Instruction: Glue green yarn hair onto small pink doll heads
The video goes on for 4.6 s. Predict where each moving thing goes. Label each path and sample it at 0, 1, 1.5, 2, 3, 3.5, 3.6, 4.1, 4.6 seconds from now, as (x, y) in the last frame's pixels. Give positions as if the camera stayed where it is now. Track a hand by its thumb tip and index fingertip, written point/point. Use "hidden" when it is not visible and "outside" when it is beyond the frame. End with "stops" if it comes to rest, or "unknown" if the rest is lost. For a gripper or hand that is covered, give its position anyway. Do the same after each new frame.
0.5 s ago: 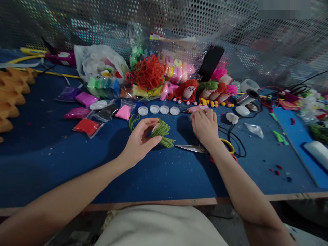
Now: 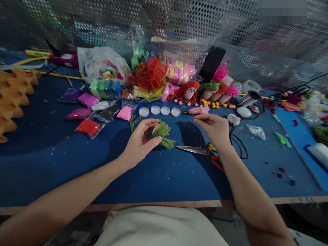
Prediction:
pink doll head with green yarn hair: (161, 133) (161, 133) (162, 133) (162, 132) (161, 133) (165, 135) (165, 136) (166, 135) (167, 139)
scissors with red and yellow handles: (208, 151) (208, 151) (208, 151) (208, 151) (208, 151) hidden hidden hidden (233, 161)
left hand: (161, 137)/(158, 123) (160, 136)/(158, 123) (162, 137)/(158, 123) (161, 135)/(157, 122) (163, 138)/(157, 122) (164, 137)/(160, 124) (164, 137)/(160, 125) (159, 130)/(158, 125) (165, 134)/(160, 130)
right hand: (194, 120)/(195, 117) (200, 116)/(202, 116) (196, 127)/(193, 132) (218, 126)/(212, 119) (272, 188)/(255, 169) unknown

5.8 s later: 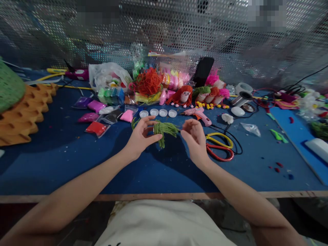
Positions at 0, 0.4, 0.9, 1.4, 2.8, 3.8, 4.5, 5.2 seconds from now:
pink doll head with green yarn hair: (162, 130) (168, 140) (162, 132) (154, 137) (165, 144) stops
left hand: (162, 136)/(154, 119) (170, 147)/(165, 128) (163, 134)/(157, 121) (148, 130)/(161, 122) (160, 135)/(162, 132) (141, 105)/(141, 107) (167, 128)/(166, 132) (154, 108)/(153, 108)
right hand: (182, 131)/(184, 123) (175, 141)/(167, 124) (171, 140)/(167, 132) (177, 140)/(171, 124) (177, 139)/(171, 142) (174, 134)/(169, 133) (166, 119)/(171, 130) (212, 192)/(216, 208)

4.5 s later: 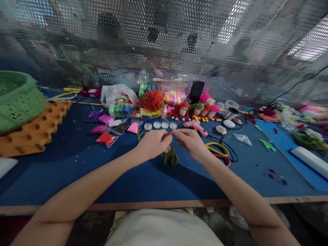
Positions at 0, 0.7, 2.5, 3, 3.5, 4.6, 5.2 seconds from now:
scissors with red and yellow handles: (213, 150) (213, 150) (213, 150) (213, 150) (213, 150) hidden (187, 126)
long strand of green yarn: hidden (182, 163) hidden (172, 141) (161, 140) (183, 174) (182, 175)
left hand: (172, 136)/(170, 140) (159, 120)/(159, 120) unknown
right hand: (171, 128)/(175, 138) (214, 181)/(219, 200) unknown

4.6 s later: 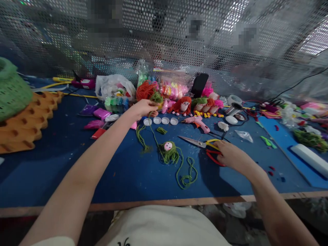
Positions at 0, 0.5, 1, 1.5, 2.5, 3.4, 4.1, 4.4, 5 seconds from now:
scissors with red and yellow handles: hidden (189, 123) (183, 118) (180, 118) (205, 145) stops
long strand of green yarn: (183, 172) (182, 173) (182, 172) (182, 172) (186, 171) (192, 161) (191, 151) (192, 153) (188, 157)
left hand: (158, 109)/(161, 107) (156, 107)/(158, 104) (155, 110)/(157, 104) (155, 111)/(158, 104) (167, 119)/(172, 119) (196, 155)/(192, 155) (177, 157)/(177, 156) (189, 144)/(186, 139) (188, 142)/(186, 138)

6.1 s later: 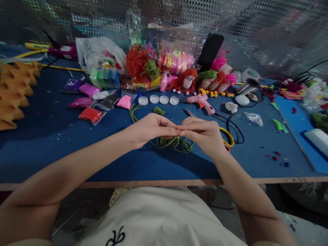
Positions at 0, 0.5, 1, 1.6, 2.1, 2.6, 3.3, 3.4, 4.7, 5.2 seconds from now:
long strand of green yarn: (180, 143) (194, 114) (196, 114) (193, 114) (193, 114) (198, 172) (182, 139) (181, 139) (221, 99) (222, 98)
left hand: (185, 134)/(179, 134) (183, 114)/(179, 121) (130, 104)/(130, 107) (97, 87)/(90, 90) (92, 70)/(93, 81) (180, 108)/(193, 108) (207, 102)/(200, 96) (212, 101)/(199, 98) (183, 126)/(175, 128) (175, 124)/(169, 124)
right hand: (178, 133)/(178, 128) (236, 98)/(229, 107) (291, 98)/(291, 105) (283, 112)/(287, 120) (309, 129)/(310, 136) (250, 147)/(260, 155) (199, 104)/(209, 90) (198, 104)/(207, 91) outside/(294, 53) outside/(316, 55)

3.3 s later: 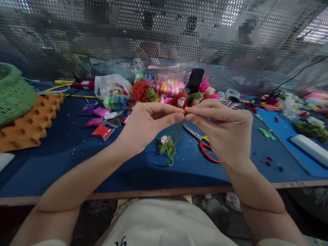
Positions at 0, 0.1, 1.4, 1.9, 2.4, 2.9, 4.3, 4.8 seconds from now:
long strand of green yarn: (176, 140) (175, 140) (204, 113) (205, 113) (185, 121) (178, 135) (180, 133) (187, 128)
left hand: (187, 115)/(185, 112) (189, 115)/(184, 114) (180, 135)/(174, 137) (173, 134)/(168, 135) (150, 122)/(148, 125) (152, 115)/(153, 122) (184, 135)/(179, 138) (174, 136)/(168, 131)
right hand: (185, 117)/(186, 109) (184, 117)/(186, 110) (252, 78)/(240, 84) (262, 78)/(255, 85) (232, 107)/(237, 109) (205, 126)/(204, 129) (185, 130)/(185, 132) (206, 119)/(203, 119)

